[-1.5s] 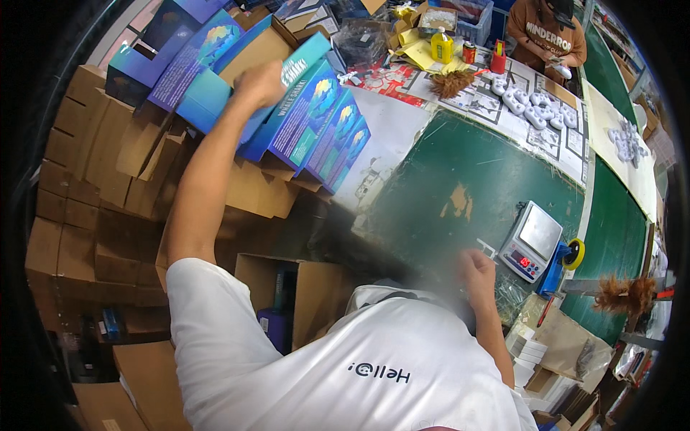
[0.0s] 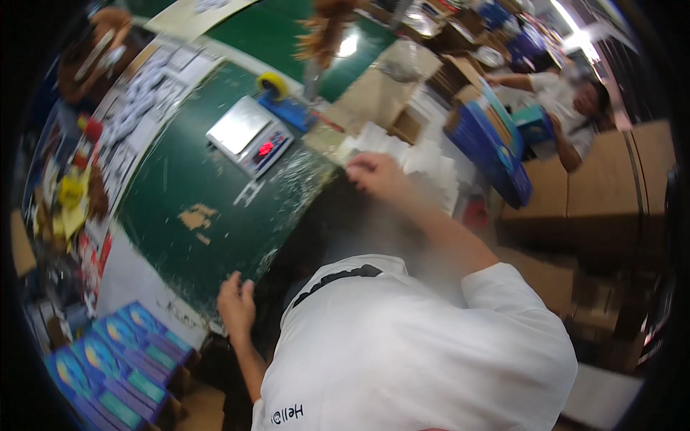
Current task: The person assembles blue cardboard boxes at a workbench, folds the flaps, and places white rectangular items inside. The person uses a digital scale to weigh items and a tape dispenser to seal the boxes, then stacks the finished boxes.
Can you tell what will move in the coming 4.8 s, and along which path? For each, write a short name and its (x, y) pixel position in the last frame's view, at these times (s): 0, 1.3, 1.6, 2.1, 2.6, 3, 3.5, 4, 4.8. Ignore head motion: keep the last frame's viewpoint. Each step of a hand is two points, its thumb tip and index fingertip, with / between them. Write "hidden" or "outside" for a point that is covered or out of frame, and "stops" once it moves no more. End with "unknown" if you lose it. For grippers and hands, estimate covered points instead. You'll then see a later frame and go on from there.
blue whale shark cardboard box: (487, 145) (395, 128) (300, 198) (229, 267) (250, 211) (248, 222) (228, 236) (238, 199) (272, 190)
white paper strip: hidden (384, 110) (255, 208) (217, 280) (235, 275) (264, 287) (211, 305) (179, 315) (250, 343)
left hand: (248, 282)/(237, 271) (413, 204)/(405, 183) (297, 265)/(292, 237) (232, 276)/(211, 280) (231, 260)/(227, 261) (248, 266)/(262, 275) (262, 258)/(260, 259) (172, 304)/(166, 302) (244, 342)/(244, 341)
right hand: (352, 171)/(350, 171) (401, 227)/(419, 174) (371, 163)/(384, 128) (259, 245)/(270, 227) (256, 206)/(232, 173) (273, 230)/(222, 211) (274, 207)/(222, 188) (292, 178)/(253, 132) (305, 177)/(276, 126)

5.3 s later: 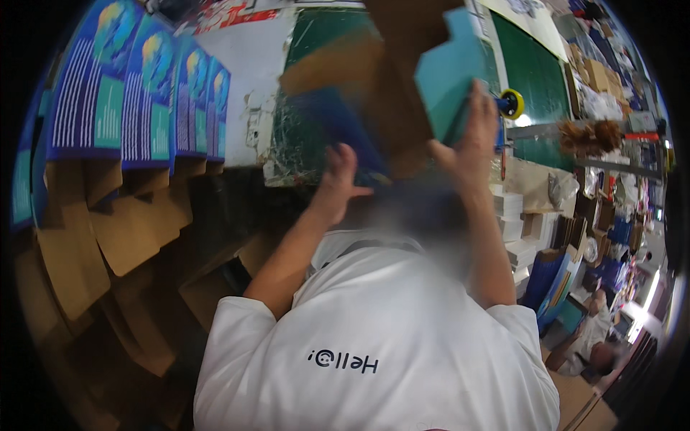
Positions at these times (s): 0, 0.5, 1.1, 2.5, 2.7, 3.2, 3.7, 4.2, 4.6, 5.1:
blue whale shark cardboard box: (394, 102) (395, 40) (395, 69) (411, 84) (410, 88) (418, 92) (413, 98) (425, 88) (423, 85) (421, 92)
left hand: (346, 148)/(350, 138) (318, 60)/(343, 44) (391, 74)/(359, 29) (388, 135)/(410, 116) (375, 138)/(413, 126) (375, 141)/(412, 125) (367, 143)/(395, 123) (391, 140)/(416, 107) (395, 141)/(420, 107) (425, 96)/(418, 68)
right hand: (431, 142)/(468, 80) (430, 94)/(465, 46) (431, 116)/(434, 87) (392, 148)/(394, 140) (409, 151)/(409, 145) (508, 136)/(503, 142) (499, 152)/(493, 154) (450, 148)/(441, 145) (418, 131)/(434, 116) (385, 146)/(413, 135)

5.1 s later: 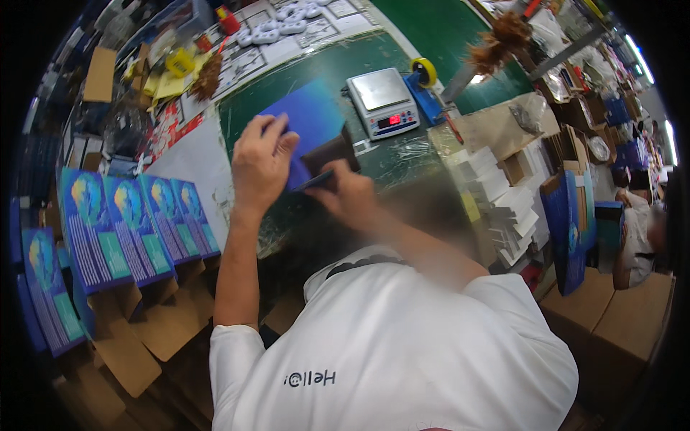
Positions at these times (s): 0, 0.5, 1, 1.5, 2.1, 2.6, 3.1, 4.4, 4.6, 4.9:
blue whale shark cardboard box: (305, 131) (332, 136) (336, 136) (322, 135) (317, 129) (322, 137) (306, 146) (311, 154) (296, 137) (317, 121)
left hand: (302, 137)/(290, 116) (319, 136)/(313, 100) (321, 139)/(311, 102) (330, 139)/(319, 99) (328, 139)/(334, 108) (285, 138)/(285, 126) (274, 156)/(250, 144) (340, 208)/(328, 198) (351, 183)/(323, 174) (327, 159)/(317, 154)
right hand: (309, 189)/(325, 167) (448, 101)/(450, 105) (445, 114)/(443, 122) (400, 117)/(395, 118) (356, 128)/(351, 121) (441, 101)/(442, 108) (437, 128)/(433, 132) (270, 128)/(271, 129) (266, 94)/(274, 97) (329, 65)/(331, 60)

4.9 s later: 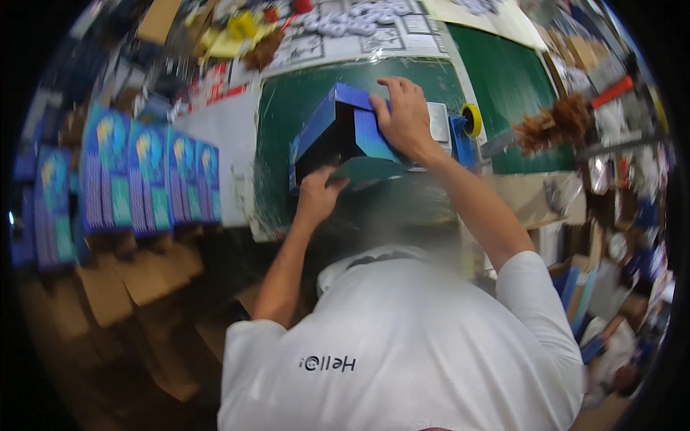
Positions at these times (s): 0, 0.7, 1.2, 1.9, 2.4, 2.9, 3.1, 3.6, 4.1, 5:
blue whale shark cardboard box: (345, 140) (334, 230) (309, 226) (288, 224) (309, 231) (305, 236) (305, 232) (286, 221) (280, 203) (274, 133)
white remote controller: hidden hidden hidden hidden hidden outside outside outside outside (317, 18)
left hand: (344, 178)/(337, 169) (329, 203)/(318, 218) (315, 279)/(319, 262) (281, 209)/(310, 173) (302, 181)/(310, 175) (290, 187)/(293, 183) (287, 190)/(294, 184) (254, 214)/(249, 215) (253, 202)/(249, 201) (311, 100)/(313, 86)
right hand: (374, 90)/(379, 84) (381, 230)/(381, 232) (365, 287)/(370, 262) (365, 281)/(354, 267) (367, 181)/(367, 176) (350, 185)/(354, 189) (346, 185)/(346, 183) (334, 95)/(333, 92) (284, 8)/(289, 15) (340, 136)/(333, 118)

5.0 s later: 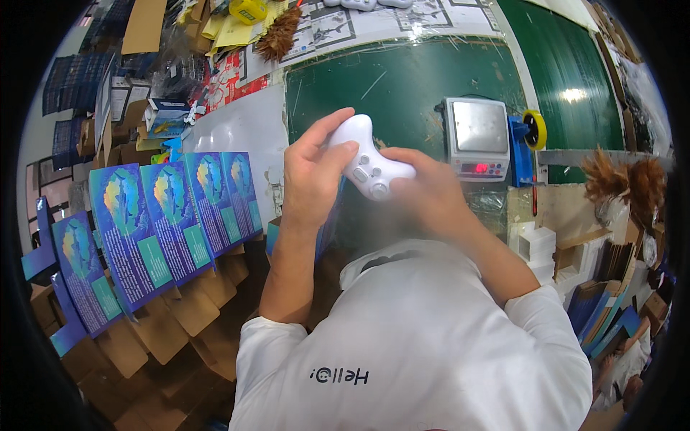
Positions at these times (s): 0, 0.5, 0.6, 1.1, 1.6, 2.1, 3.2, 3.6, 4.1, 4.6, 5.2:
white remote controller: (369, 159) (507, 219) (511, 221) (493, 203) (469, 178) (461, 173) (445, 129) (459, 62) (451, 17) outside outside
left hand: (352, 143)/(352, 114) (383, 156)/(384, 126) (386, 158)/(388, 127) (386, 149)/(383, 122) (388, 149)/(380, 118) (394, 153)/(385, 123) (395, 135)/(389, 111) (374, 123)/(371, 118) (383, 140)/(368, 125) stops
right hand: (392, 184)/(381, 154) (426, 200)/(428, 162) (427, 202)/(430, 164) (422, 198)/(426, 161) (425, 180)/(420, 154) (428, 178)/(420, 157) (426, 161)/(427, 140) (442, 112)/(441, 98) (448, 76)/(452, 62) (445, 36)/(447, 27) (415, 5)/outside

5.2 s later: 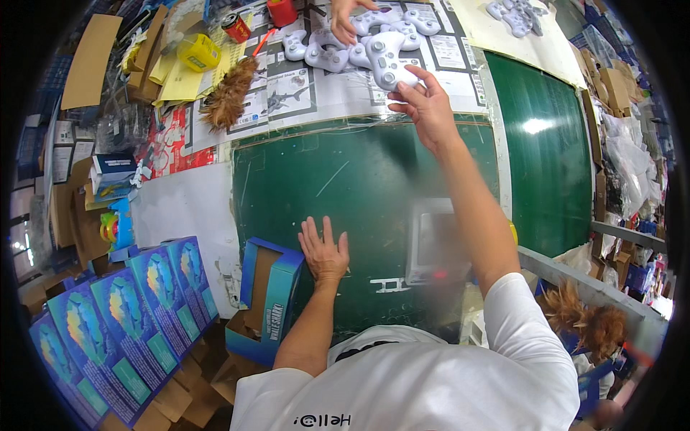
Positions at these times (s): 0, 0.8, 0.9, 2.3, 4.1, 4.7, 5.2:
blue whale shark cardboard box: (265, 302) (265, 302) (265, 302) (348, 375) (46, 311) hidden hidden
left hand: (344, 234)/(325, 217) (346, 228)/(327, 213) (346, 227)/(327, 212) (337, 424)/outside unknown
right hand: (398, 84)/(403, 69) (368, 169)/(366, 154) (364, 196)/(359, 185) (412, 370)/(414, 351) (396, 339)/(394, 331) (411, 354)/(412, 344) (527, 332)/(540, 337)

